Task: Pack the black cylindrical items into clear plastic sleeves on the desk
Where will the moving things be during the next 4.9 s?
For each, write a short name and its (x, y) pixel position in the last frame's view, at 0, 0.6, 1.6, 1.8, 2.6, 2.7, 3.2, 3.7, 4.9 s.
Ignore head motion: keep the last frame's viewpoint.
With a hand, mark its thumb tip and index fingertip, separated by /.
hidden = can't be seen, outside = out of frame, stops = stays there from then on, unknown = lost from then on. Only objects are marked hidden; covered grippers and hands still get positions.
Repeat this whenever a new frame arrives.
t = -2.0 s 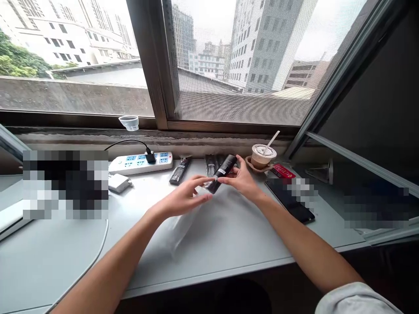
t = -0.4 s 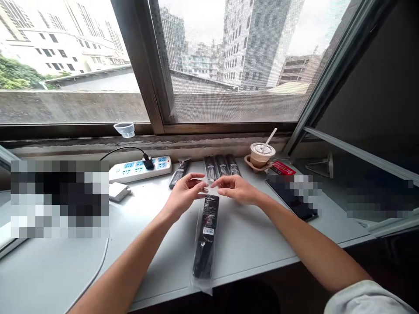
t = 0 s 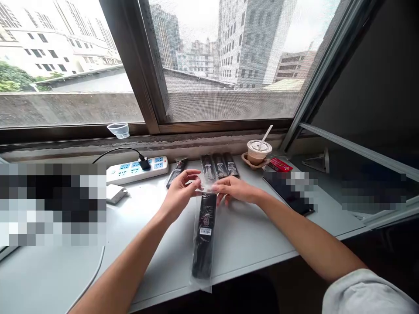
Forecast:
black remote-like item: (204, 235) (210, 223) (210, 212) (199, 200) (200, 168) stops
clear plastic sleeve: (204, 237) (210, 219) (210, 212) (199, 199) (200, 168) stops
black remote-like item: (175, 174) (175, 174) (175, 174) (175, 174) (179, 167) (179, 166) (171, 155) (205, 173) (227, 170)
clear plastic sleeve: (175, 174) (175, 174) (175, 174) (175, 174) (179, 167) (179, 166) (174, 156) (194, 166) (201, 193)
left hand: (205, 179)/(201, 174) (205, 180)/(208, 181) (212, 192)/(206, 181) (203, 182)/(198, 177) (191, 165)/(183, 159) (188, 175)/(176, 170) (166, 151)/(153, 137) (162, 150)/(162, 146) (198, 203)/(203, 189)
right hand: (212, 188)/(209, 195) (215, 184)/(208, 191) (213, 186)/(210, 181) (216, 176)/(214, 173) (217, 175)/(215, 175) (217, 176)/(215, 177) (216, 176)/(215, 176) (218, 174)/(213, 176) (218, 177)/(222, 174)

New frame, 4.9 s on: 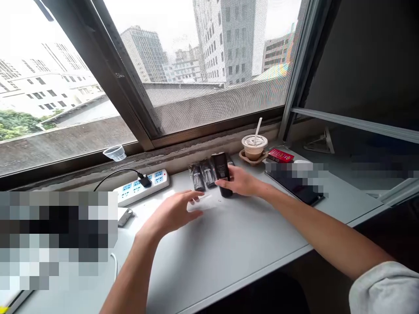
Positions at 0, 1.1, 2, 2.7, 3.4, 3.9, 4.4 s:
black remote-like item: (223, 174) (211, 182) (191, 182) (189, 183) (206, 190) (217, 169) (216, 177)
clear plastic sleeve: (202, 202) hidden (194, 209) (194, 209) (194, 209) (194, 209) (199, 202)
left hand: (201, 213)/(204, 197) (201, 195)/(213, 183) (181, 192)/(183, 181) (183, 192)/(185, 179) (202, 199)/(209, 184) (202, 213)/(201, 189) (206, 214)/(208, 193)
right hand: (216, 182)/(221, 178) (213, 188)/(213, 187) (221, 181)/(217, 181) (219, 176)/(215, 172) (215, 185)/(215, 184) (222, 177)/(221, 155) (218, 178)/(230, 154)

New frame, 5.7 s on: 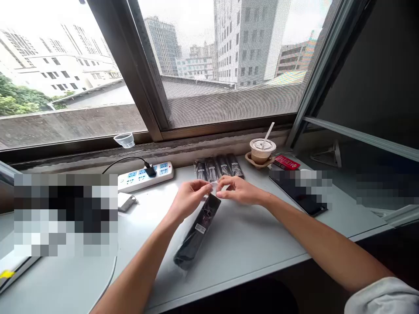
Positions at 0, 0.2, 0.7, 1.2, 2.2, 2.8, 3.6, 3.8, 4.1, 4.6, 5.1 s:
black remote-like item: (198, 230) (197, 230) (208, 219) (216, 221) (216, 193) (191, 176) (192, 185) stops
clear plastic sleeve: (197, 231) (196, 231) (207, 221) (215, 221) (215, 193) (191, 176) (192, 185) stops
black remote-like item: (235, 166) (235, 166) (235, 166) (235, 166) (235, 166) (235, 166) (223, 172) (217, 175) (206, 170) (202, 172) (212, 180)
clear plastic sleeve: (235, 166) (235, 166) (235, 166) (235, 166) (235, 166) (234, 166) (222, 172) (217, 174) (208, 170) (201, 171) (205, 180)
left hand: (215, 185)/(213, 190) (213, 183)/(211, 188) (210, 190)/(209, 184) (210, 190)/(212, 188) (222, 202)/(216, 171) (190, 179)/(189, 175) (219, 166)/(219, 170) (216, 171)/(212, 172) (190, 165)/(187, 162) (175, 153)/(175, 153) (170, 159)/(165, 147)
right hand: (216, 195)/(218, 196) (218, 183)/(225, 178) (221, 186)/(214, 188) (216, 195)/(225, 189) (221, 183)/(221, 182) (240, 179)/(231, 169) (223, 174)/(221, 174) (219, 182)/(216, 178) (230, 163)/(230, 164) (227, 176)/(219, 176) (223, 183)/(216, 177)

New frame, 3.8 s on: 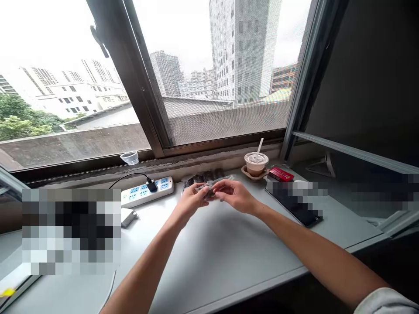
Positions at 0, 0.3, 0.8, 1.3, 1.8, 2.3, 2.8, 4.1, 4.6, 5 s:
black remote-like item: (211, 188) (202, 183) (197, 184) (207, 192) (214, 193) (216, 189) (214, 192) (199, 193) (194, 192) (198, 193)
clear plastic sleeve: (212, 187) (204, 183) (197, 184) (202, 192) (195, 203) (203, 217) hidden (199, 217) stops
left hand: (213, 185)/(209, 185) (189, 179)/(186, 177) (175, 169)/(176, 168) (171, 174)/(167, 164) (186, 212)/(191, 201) (197, 228)/(203, 214) (207, 207)/(214, 192) (192, 203)/(197, 190) (185, 201)/(188, 189) (186, 201)/(189, 191)
right hand: (215, 194)/(213, 191) (226, 176)/(227, 177) (223, 188)/(216, 189) (219, 195)/(213, 190) (223, 189)/(224, 187) (216, 195)/(216, 191) (211, 202)/(208, 192) (216, 196)/(216, 183) (219, 198)/(220, 197) (221, 200)/(214, 182)

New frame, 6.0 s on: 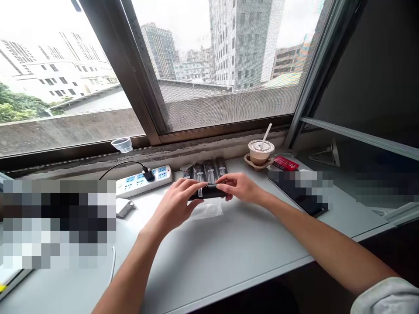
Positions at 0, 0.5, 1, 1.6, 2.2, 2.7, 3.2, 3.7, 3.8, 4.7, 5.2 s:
black remote-like item: (211, 191) (220, 196) (223, 181) (227, 173) (219, 191) (202, 244) (199, 242) (210, 229) (214, 229) (216, 207) (234, 177)
clear plastic sleeve: (206, 210) (207, 210) (207, 210) (199, 210) (208, 248) (202, 244) (199, 243) (210, 230) (215, 229) (215, 204) (234, 177)
left hand: (202, 199)/(208, 185) (211, 201)/(217, 188) (207, 220)/(212, 195) (214, 212)/(214, 186) (214, 196)/(214, 185) (213, 190)/(211, 193) (208, 189)/(205, 191) (209, 192)/(208, 190) (209, 193)/(208, 191) (219, 186)/(216, 180) (233, 161)/(231, 158)
right hand: (217, 187)/(217, 187) (222, 195)/(212, 181) (222, 184)/(234, 157) (224, 173)/(239, 154) (218, 185)/(223, 165) (214, 194)/(215, 200) (217, 186)/(212, 176) (215, 190)/(211, 190) (217, 191)/(211, 189) (223, 177)/(221, 172) (241, 185)/(229, 177)

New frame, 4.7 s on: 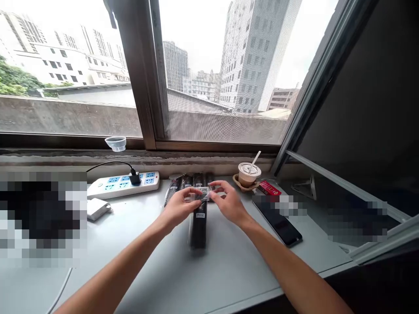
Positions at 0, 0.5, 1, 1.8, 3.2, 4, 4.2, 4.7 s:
black remote-like item: (199, 222) (222, 195) (220, 187) (213, 187) stops
clear plastic sleeve: (199, 220) (222, 195) (220, 187) (213, 187) stops
black remote-like item: (210, 186) (210, 186) (210, 186) (205, 189) (170, 201) (187, 216) (192, 210) (219, 191)
clear plastic sleeve: (210, 186) (210, 186) (210, 186) (205, 189) (170, 201) (185, 216) (171, 215) (180, 219)
left hand: (205, 202)/(204, 195) (223, 179)/(222, 176) (202, 198)/(203, 202) (190, 224)/(191, 229) (153, 181)/(160, 180) (179, 220)/(190, 201) (172, 218)/(182, 205) (178, 221)/(184, 207)
right hand: (210, 193)/(210, 188) (227, 204)/(217, 194) (228, 201)/(213, 193) (212, 202)/(207, 196) (204, 207)/(200, 208) (204, 220)/(199, 212) (209, 212)/(210, 208) (224, 179)/(225, 179)

